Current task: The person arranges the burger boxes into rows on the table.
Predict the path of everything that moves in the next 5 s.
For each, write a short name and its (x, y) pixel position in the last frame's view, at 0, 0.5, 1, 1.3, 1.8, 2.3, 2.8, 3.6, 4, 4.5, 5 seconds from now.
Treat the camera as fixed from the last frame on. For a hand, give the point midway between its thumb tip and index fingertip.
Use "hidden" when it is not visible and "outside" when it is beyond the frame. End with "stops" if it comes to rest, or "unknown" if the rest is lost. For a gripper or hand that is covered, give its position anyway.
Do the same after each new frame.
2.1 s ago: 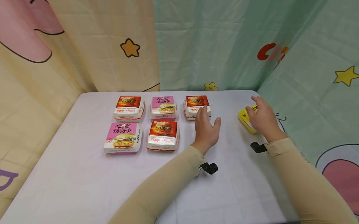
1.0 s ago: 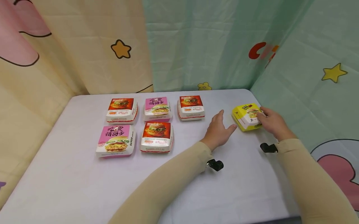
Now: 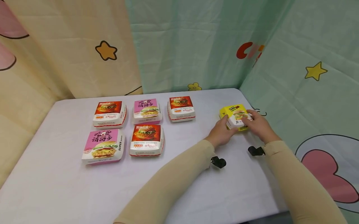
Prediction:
yellow burger box: (236, 118) (235, 118) (235, 117) (235, 117) (232, 117) (226, 118) (215, 123) (196, 131) (190, 132) (188, 133) (187, 133)
right hand: (245, 113) (246, 113) (245, 114) (245, 114) (243, 114) (238, 115) (228, 120) (207, 129) (202, 131) (200, 131) (198, 130)

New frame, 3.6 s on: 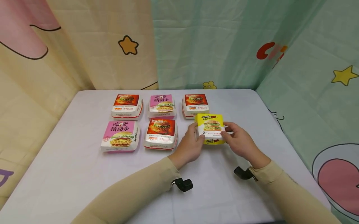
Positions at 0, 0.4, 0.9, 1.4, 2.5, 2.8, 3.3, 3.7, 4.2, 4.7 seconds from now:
yellow burger box: (210, 129) (205, 130) (202, 130) stops
left hand: (200, 129) (194, 130) stops
right hand: (222, 128) (216, 129) (213, 130) (212, 129) stops

